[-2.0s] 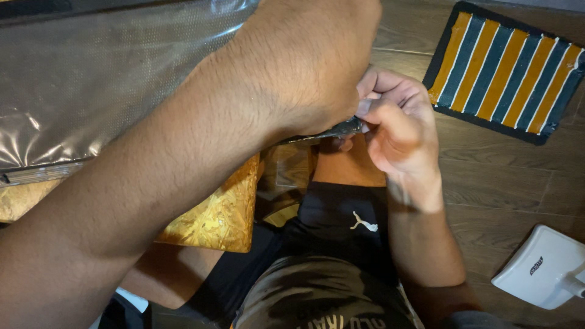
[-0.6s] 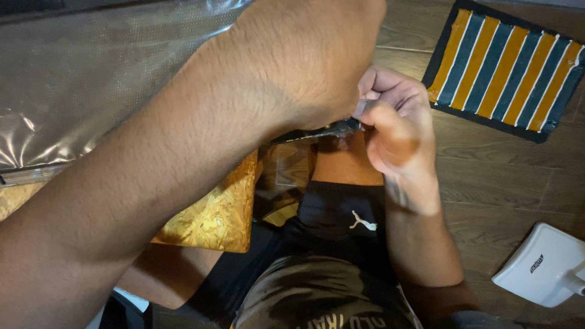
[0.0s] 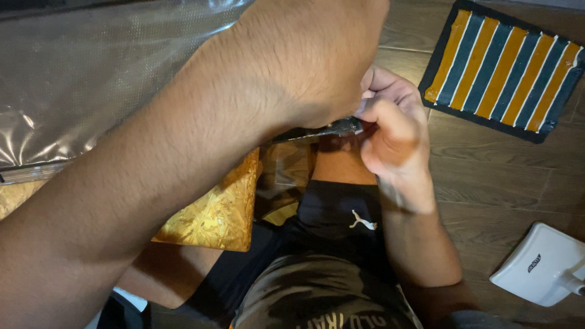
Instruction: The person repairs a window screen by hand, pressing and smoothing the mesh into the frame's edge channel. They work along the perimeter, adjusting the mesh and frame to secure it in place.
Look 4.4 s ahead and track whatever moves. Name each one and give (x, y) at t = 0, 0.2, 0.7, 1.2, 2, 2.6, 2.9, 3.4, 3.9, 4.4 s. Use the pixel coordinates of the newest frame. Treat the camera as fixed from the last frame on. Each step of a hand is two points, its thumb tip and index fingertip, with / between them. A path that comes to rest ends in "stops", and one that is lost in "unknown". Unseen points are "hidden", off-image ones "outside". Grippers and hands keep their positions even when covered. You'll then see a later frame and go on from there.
dark-framed mesh window screen: (110, 76) (108, 75) (106, 74) (91, 75) (65, 81) (76, 79) (82, 76) (81, 76) (88, 76) (96, 77)
left hand: (360, 90)/(342, 44) (362, 92)/(351, 36) (358, 85)/(340, 49) (353, 80)/(352, 38) (334, 88)/(336, 79) (345, 78)/(338, 59) (339, 94)/(338, 72) (332, 91)/(331, 86) (346, 106)/(335, 86) (334, 83)/(328, 82)
right hand: (366, 109)/(351, 95) (366, 109)/(351, 96) (368, 107)/(355, 101) (359, 98)/(345, 85) (357, 85)/(354, 86) (358, 88)/(364, 94) (363, 89)/(348, 79) (353, 75)/(343, 70) (359, 84)/(355, 86) (367, 89)/(363, 86)

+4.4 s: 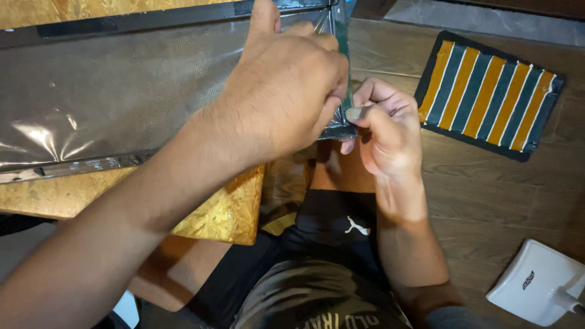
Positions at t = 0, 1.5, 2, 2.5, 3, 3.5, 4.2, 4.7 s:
left hand: (332, 102)/(326, 101) (345, 113)/(340, 87) (339, 100)/(332, 91) (341, 114)/(336, 100) (348, 108)/(341, 87) (341, 98)/(334, 83) (346, 107)/(342, 89) (347, 106)/(344, 80)
right hand: (360, 108)/(357, 105) (357, 105)/(354, 104) (356, 105)/(356, 105) (352, 98)/(342, 87) (358, 104)/(350, 101) (357, 103)/(354, 104) (354, 95)/(346, 80) (352, 100)/(341, 88)

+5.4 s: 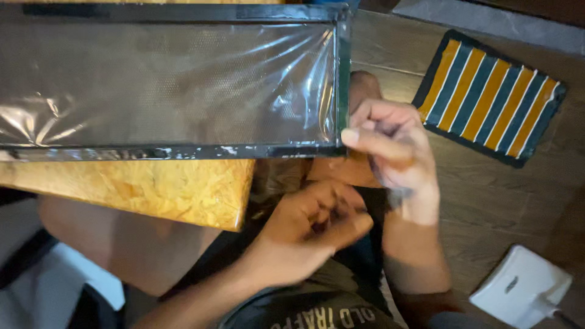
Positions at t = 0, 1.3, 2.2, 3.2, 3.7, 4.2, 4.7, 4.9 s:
dark-framed mesh window screen: (146, 82) (260, 127) stops
left hand: (375, 214)/(368, 206) (349, 164)/(353, 161) (348, 166)/(355, 169) (342, 157)/(350, 156) stops
right hand: (348, 138)/(350, 135) (362, 157)/(364, 142) (365, 152)/(367, 148) (356, 148)/(363, 141) (353, 149)/(358, 142) (357, 152)/(359, 147) stops

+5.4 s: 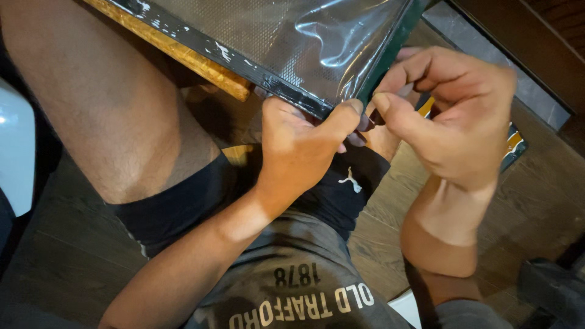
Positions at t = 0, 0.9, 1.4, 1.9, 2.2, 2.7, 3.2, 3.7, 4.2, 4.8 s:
left hand: (356, 103)/(361, 108) (358, 103)/(361, 107) (351, 103)/(352, 114) (352, 105)/(348, 115) (353, 104)/(349, 117) (354, 105)/(358, 102) (354, 106)/(359, 111) (354, 111)/(353, 109) (351, 106)/(353, 110) (345, 104)/(336, 118)
right hand: (381, 97)/(387, 88) (382, 101)/(379, 94) (373, 104)/(377, 96) (373, 104)/(378, 96) (376, 101)/(387, 95) (378, 104)/(380, 91) (376, 106)/(377, 95) (372, 106)/(375, 99) (366, 105)/(373, 99) (358, 113)/(367, 104)

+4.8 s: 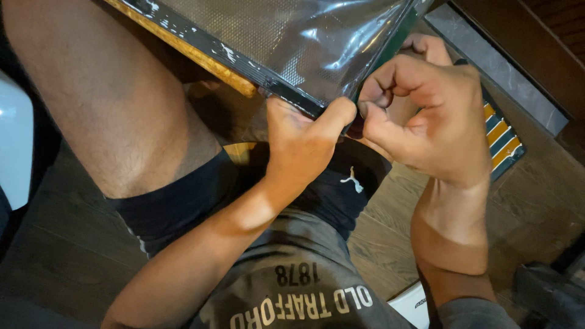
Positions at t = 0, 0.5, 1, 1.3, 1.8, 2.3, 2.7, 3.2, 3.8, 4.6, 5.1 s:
left hand: (350, 101)/(341, 116) (352, 103)/(348, 113) (352, 101)/(347, 111) (350, 102)/(341, 117) (355, 104)/(345, 114) (354, 103)/(350, 112) (353, 104)/(353, 106) (352, 106)/(361, 109) (350, 110)/(360, 110) (352, 103)/(349, 114) (351, 100)/(346, 108)
right hand: (364, 111)/(373, 102) (371, 113)/(378, 98) (362, 105)/(371, 99) (353, 106)/(368, 97) (363, 108)/(373, 96) (368, 101)/(376, 95) (376, 104)/(380, 99) (379, 107)/(381, 88) (375, 98)/(379, 81) (365, 107)/(376, 99) (368, 102)/(378, 96)

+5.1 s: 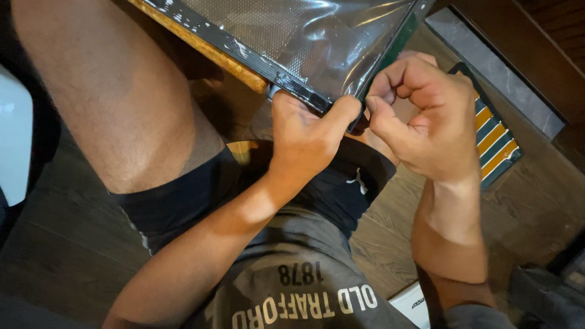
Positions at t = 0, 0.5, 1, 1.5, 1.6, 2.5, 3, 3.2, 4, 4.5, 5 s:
left hand: (355, 101)/(350, 108) (357, 101)/(355, 101) (358, 99)/(352, 90) (354, 100)/(353, 94) (356, 99)/(353, 95) (355, 102)/(354, 96) (355, 102)/(354, 98) (356, 103)/(355, 99) (356, 98)/(355, 96) (357, 98)/(356, 96) (356, 99)/(359, 92)

